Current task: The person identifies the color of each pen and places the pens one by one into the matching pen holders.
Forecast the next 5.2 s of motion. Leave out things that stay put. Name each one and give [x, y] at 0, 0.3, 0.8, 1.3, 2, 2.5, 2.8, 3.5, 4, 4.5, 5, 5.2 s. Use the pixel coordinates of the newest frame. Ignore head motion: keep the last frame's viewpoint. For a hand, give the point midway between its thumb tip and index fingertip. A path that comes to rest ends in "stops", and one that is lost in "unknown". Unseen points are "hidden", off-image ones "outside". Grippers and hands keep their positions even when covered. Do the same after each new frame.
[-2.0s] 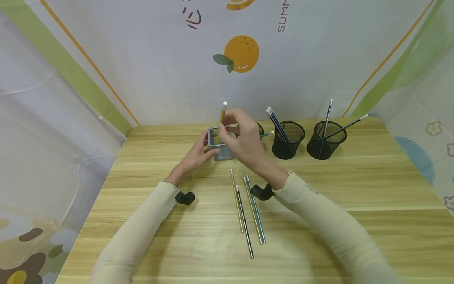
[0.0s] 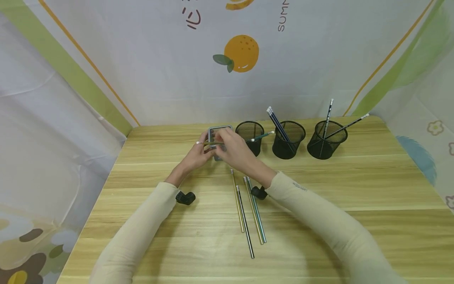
green pencil: [257, 210] [257, 210] [257, 210] [257, 210] [264, 207] [267, 205] [272, 201] [287, 170] [300, 131] [296, 116] [276, 122] [271, 125]
right hand: [213, 144] [216, 149] [220, 164] [243, 176] [248, 184] [251, 184] [257, 181] [277, 149] [302, 113] [310, 101] [288, 111] [282, 115]

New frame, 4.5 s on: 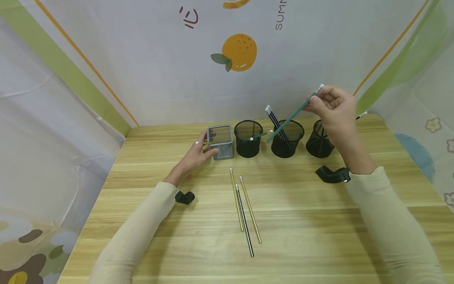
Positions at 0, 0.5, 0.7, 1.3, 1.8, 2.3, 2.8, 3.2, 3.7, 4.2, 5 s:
green pencil: [294, 114] [274, 120] [270, 124] [256, 136] [250, 139] [248, 140] [253, 139] stops
yellow pencil: [250, 210] [250, 210] [250, 210] [250, 210] [250, 210] [250, 210] [250, 210] [250, 210] [250, 210] [254, 208] [255, 201]
right hand: [307, 99] [286, 109] [281, 114] [261, 131] [254, 136] [252, 141] [255, 149] [249, 165] [244, 187] [246, 193] [245, 188]

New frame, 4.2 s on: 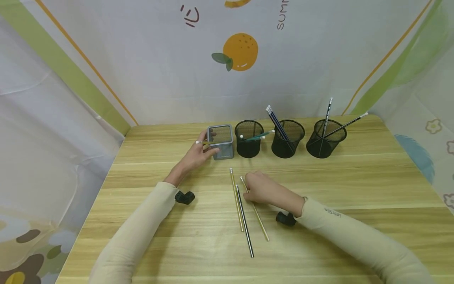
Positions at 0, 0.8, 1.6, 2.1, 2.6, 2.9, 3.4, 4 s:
yellow pencil: [255, 208] [256, 202] [236, 168] [228, 154] [226, 145] [222, 139] [216, 137] [211, 141]
right hand: [246, 194] [245, 188] [228, 158] [222, 147] [218, 139] [215, 134] [208, 133] [210, 143]

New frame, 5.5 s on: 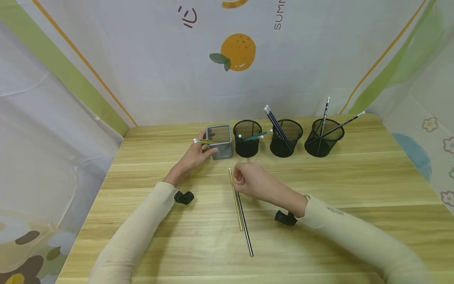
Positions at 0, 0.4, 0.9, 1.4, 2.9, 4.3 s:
black striped pencil: [244, 221] [244, 221] [243, 220] [255, 214] [278, 173] [339, 107]
right hand: [231, 182] [238, 197] [236, 199] [241, 199] [268, 164] [341, 103]

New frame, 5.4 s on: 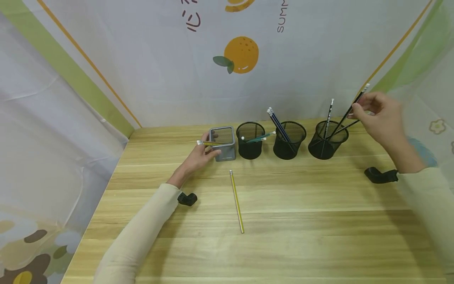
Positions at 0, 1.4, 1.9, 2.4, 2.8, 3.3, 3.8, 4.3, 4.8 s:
black striped pencil: [345, 115] [317, 129] stops
right hand: [352, 106] [330, 122] [305, 136] [280, 162] [262, 180] [249, 183] [236, 188] [232, 191] [235, 192]

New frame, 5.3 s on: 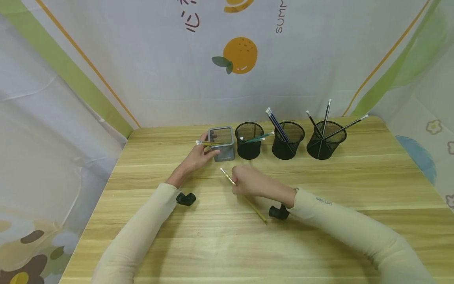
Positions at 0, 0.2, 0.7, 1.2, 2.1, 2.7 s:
yellow pencil: [243, 195] [240, 188] [227, 156] [208, 125] [206, 141] [209, 144]
right hand: [233, 187] [229, 177] [220, 149] [201, 121] [203, 143] [208, 144]

